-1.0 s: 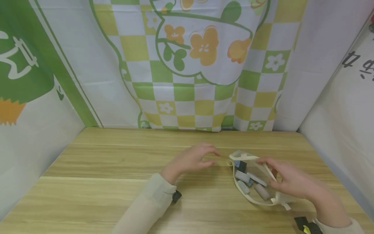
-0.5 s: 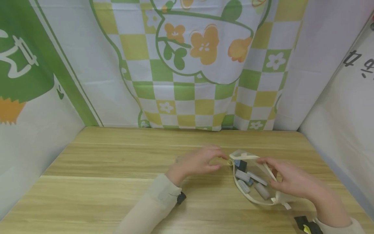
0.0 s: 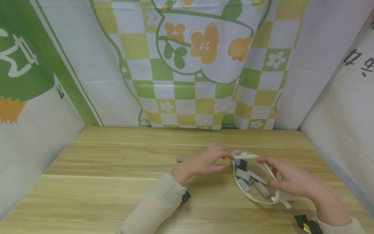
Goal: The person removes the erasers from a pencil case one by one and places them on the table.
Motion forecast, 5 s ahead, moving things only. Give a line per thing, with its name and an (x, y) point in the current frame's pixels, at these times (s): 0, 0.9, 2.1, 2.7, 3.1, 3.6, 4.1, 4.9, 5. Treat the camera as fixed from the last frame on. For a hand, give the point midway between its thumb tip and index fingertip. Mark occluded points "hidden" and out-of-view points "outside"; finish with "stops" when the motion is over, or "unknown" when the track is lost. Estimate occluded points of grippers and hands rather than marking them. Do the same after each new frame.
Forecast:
left hand: (225, 162) (235, 168) (242, 175) (242, 177) (241, 174) (241, 176) (241, 178) stops

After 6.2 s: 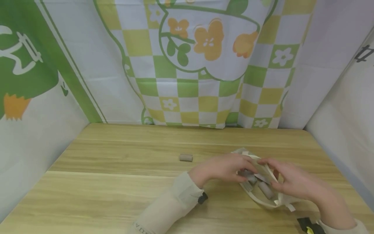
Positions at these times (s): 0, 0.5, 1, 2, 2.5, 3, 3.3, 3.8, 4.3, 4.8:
light gray rectangular eraser: (245, 174) (239, 171) (232, 169) (213, 168) (201, 168) (194, 167) (191, 167) (189, 167) stops
left hand: (245, 175) (239, 173) (231, 172) (214, 168) (200, 168) (193, 166) (190, 166) (188, 167) stops

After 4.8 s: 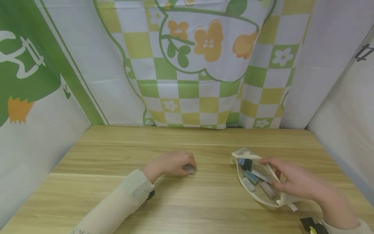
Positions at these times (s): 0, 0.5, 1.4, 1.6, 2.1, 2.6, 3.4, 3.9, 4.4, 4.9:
left hand: (187, 170) (188, 170) (192, 166) (195, 165) (206, 167) (212, 168) (221, 168) (228, 171) (238, 176) (244, 183)

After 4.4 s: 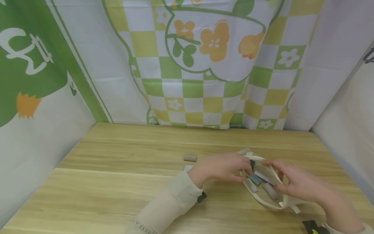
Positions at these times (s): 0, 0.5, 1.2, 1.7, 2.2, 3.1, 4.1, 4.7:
left hand: (241, 176) (247, 183) (252, 188) (250, 190) (248, 190) (244, 188) (249, 184) (247, 181)

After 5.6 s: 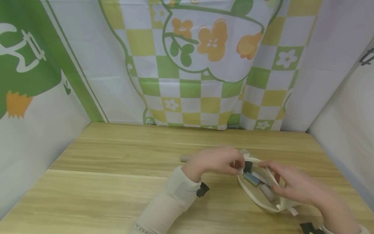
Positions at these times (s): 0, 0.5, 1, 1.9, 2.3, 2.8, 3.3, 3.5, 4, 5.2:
small whitish eraser: (240, 170) (233, 169) (226, 172) (213, 177) (207, 176) (200, 177) (196, 178) (194, 178) (192, 181) (190, 183)
left hand: (234, 170) (227, 169) (219, 172) (207, 177) (201, 177) (195, 177) (189, 178) (187, 179) (186, 180) (185, 182)

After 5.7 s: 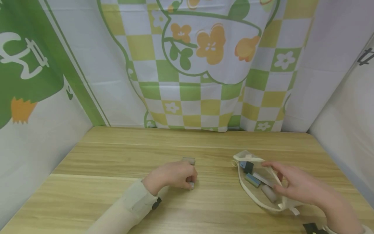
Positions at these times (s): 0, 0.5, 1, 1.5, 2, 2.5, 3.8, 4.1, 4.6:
left hand: (187, 184) (189, 183) (202, 177) (215, 175) (224, 174) (233, 172) (251, 185) (254, 187) (258, 190)

